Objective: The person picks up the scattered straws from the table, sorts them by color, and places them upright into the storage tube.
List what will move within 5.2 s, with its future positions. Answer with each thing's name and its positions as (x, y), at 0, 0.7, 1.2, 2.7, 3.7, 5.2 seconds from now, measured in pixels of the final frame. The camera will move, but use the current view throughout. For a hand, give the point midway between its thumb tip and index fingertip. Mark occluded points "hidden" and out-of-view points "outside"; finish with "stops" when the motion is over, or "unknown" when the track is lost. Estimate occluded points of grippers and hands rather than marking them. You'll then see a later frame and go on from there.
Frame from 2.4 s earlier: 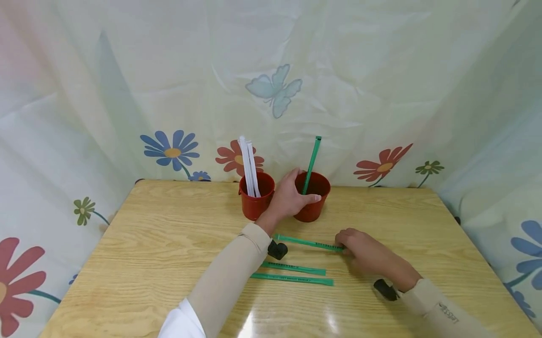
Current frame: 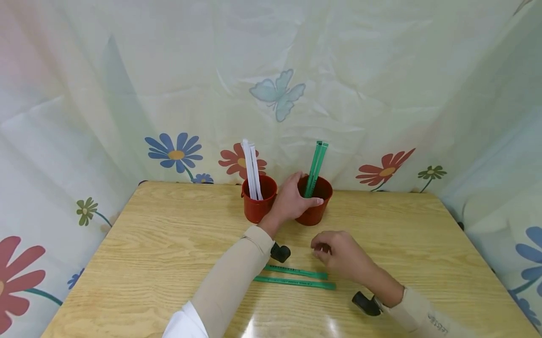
green wrapped straw: (295, 283) (292, 284) (286, 301) (341, 144) (305, 173) (305, 173)
green wrapped straw: (292, 271) (292, 271) (292, 271) (292, 271) (292, 271) (284, 282)

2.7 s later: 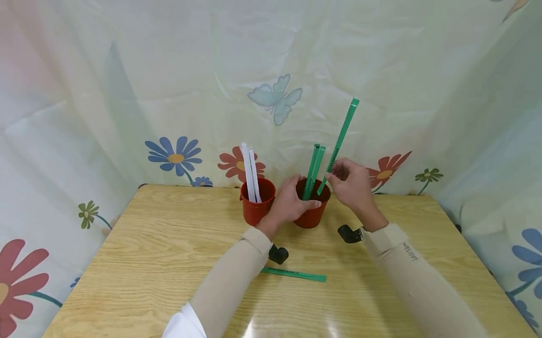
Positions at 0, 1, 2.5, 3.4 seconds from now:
green wrapped straw: (338, 147) (303, 175) stops
green wrapped straw: (290, 273) (290, 273) (282, 284) (310, 234)
right hand: (340, 175) (335, 203) (320, 290) (340, 256)

